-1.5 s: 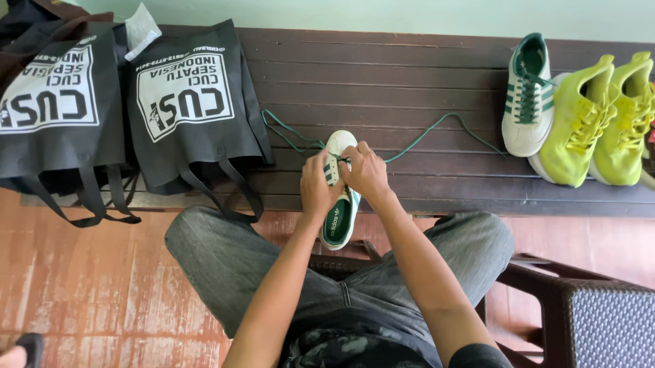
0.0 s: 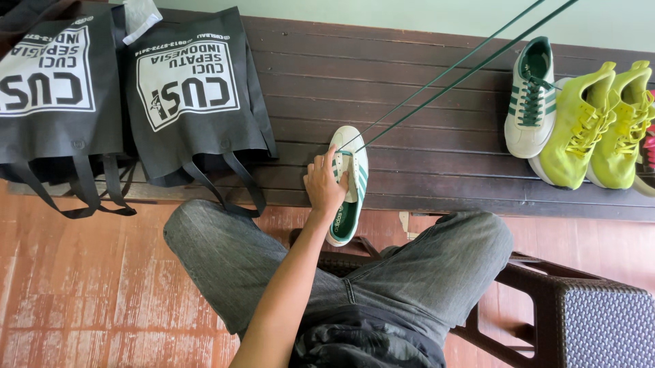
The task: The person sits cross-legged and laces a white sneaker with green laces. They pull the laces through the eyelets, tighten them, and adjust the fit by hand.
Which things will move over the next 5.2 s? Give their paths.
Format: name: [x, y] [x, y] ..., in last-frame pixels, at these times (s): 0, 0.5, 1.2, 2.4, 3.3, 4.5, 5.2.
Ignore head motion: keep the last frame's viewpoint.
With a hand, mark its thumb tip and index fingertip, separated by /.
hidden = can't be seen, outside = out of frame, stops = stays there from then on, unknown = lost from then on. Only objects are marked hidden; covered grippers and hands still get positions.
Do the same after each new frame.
white sneaker with green stripes: [347, 186] [347, 183] [347, 185] [346, 176] [251, 84] [261, 78] [261, 78]
white sneaker with green stripes: [531, 98] [531, 98] [531, 98] [531, 98] [531, 98] [524, 100] [370, 170]
left hand: [346, 175]/[334, 148] [347, 171]/[335, 144] [345, 193]/[346, 185] [295, 165]/[299, 154] [280, 174]/[282, 188] [278, 174]/[282, 188] [294, 170]/[290, 181]

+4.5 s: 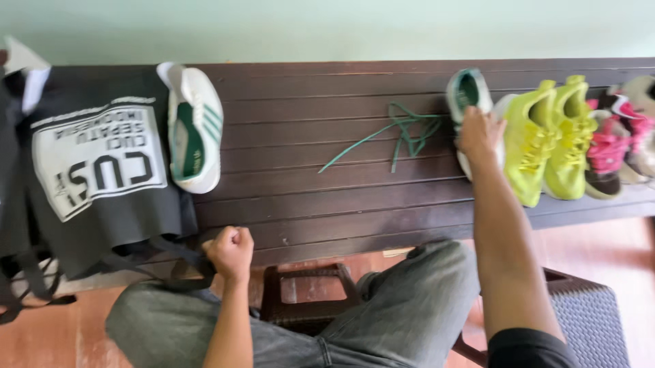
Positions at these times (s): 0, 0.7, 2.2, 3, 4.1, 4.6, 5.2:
white sneaker with green stripes: [473, 118] [327, 224] [314, 225] [314, 223] [322, 221] [317, 229] [319, 228]
green shoelace: [407, 131] [407, 131] [407, 131] [362, 163] outside [576, 358] [576, 358]
green shoelace: [478, 120] [478, 120] [317, 205] [314, 204] [314, 206] [316, 209] [315, 212]
left hand: [233, 229]/[238, 245] [249, 225]/[246, 237] [311, 246]/[321, 232] [320, 237]/[320, 233] [323, 238]/[320, 234] [319, 245]/[320, 246] [311, 269]/[305, 266]
right hand: [465, 137]/[470, 114] [340, 237]/[336, 238] [322, 250]/[327, 245] [370, 187]/[371, 186] outside [437, 274]/[439, 265] [326, 220]/[330, 223]

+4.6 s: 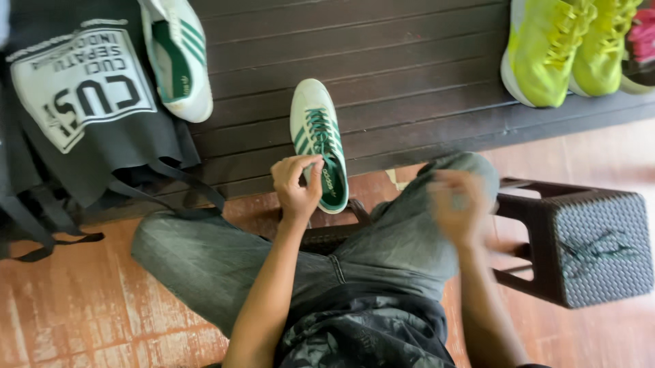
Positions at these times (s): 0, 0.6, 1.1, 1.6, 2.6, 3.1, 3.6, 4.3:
green shoelace: [319, 133] [322, 137] [330, 145] [325, 141] [329, 149] [331, 162] [320, 129] [329, 133]
left hand: [321, 160]/[322, 160] [316, 185]/[309, 182] [319, 251]/[313, 251] [315, 168]/[316, 151] [321, 168]/[306, 170] [335, 257]/[333, 237] [320, 162]/[315, 148] [316, 159]/[316, 154]
right hand: [449, 185]/[450, 174] [329, 141]/[334, 145] [357, 118]/[358, 125] [347, 174]/[330, 166] [358, 170]/[372, 170] [340, 230]/[320, 198] [333, 156]/[332, 149] [363, 119]/[374, 134]

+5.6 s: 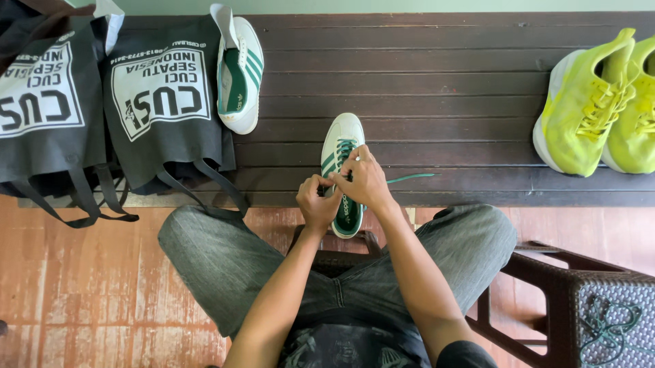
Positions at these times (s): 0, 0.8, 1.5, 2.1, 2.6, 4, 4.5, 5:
green shoelace: [350, 155] [347, 164] [344, 163] [344, 154] [377, 179] [340, 156] [342, 158] [347, 160]
left hand: [334, 178]/[331, 189] [337, 184]/[333, 183] [338, 187]/[323, 189] [331, 183]/[321, 191] [336, 182]/[328, 192] [337, 181]/[335, 169] stops
right hand: [333, 176]/[345, 178] [351, 149]/[355, 173] [353, 133]/[349, 151] [330, 176]/[336, 175] [318, 158]/[321, 159] [343, 219]/[347, 214] [351, 174]/[351, 169] [367, 171]/[366, 169]

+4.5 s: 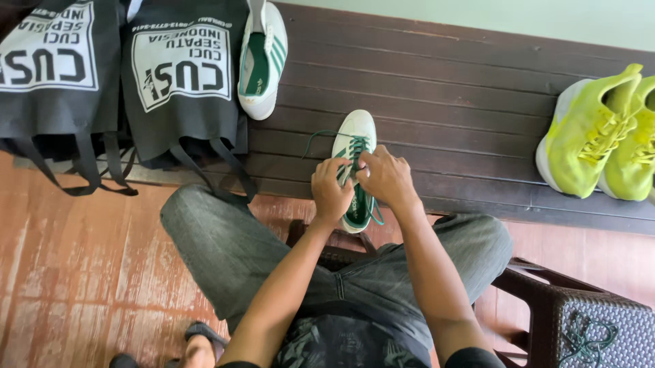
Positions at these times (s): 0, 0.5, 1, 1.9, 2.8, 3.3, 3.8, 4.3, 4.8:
green shoelace: [357, 153] [362, 156] [365, 162] [371, 161] [361, 158] [363, 162] [362, 169] [359, 152] [363, 157]
left hand: [348, 181]/[348, 164] [346, 180]/[348, 168] [345, 180]/[349, 167] [346, 180]/[343, 173] [349, 180]/[344, 177] stops
right hand: [364, 170]/[364, 165] [380, 170]/[380, 167] [399, 163]/[412, 177] [391, 149]/[391, 144] [366, 152]/[376, 167] [358, 137]/[360, 152] [343, 164]/[350, 156] [358, 133]/[369, 120] [337, 115]/[343, 118]

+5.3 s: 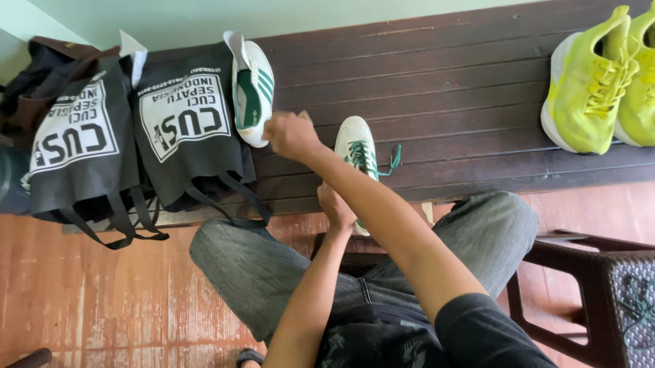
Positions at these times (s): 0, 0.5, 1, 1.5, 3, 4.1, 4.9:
left hand: [344, 182]/[342, 184] [345, 186]/[340, 175] [343, 184]/[346, 167] [346, 184]/[344, 170] [347, 184]/[343, 177] stops
right hand: [265, 134]/[273, 136] [369, 157]/[361, 160] [379, 156]/[370, 152] [437, 118]/[454, 128] [340, 164]/[351, 165] [335, 97]/[333, 107] [316, 142]/[321, 139]

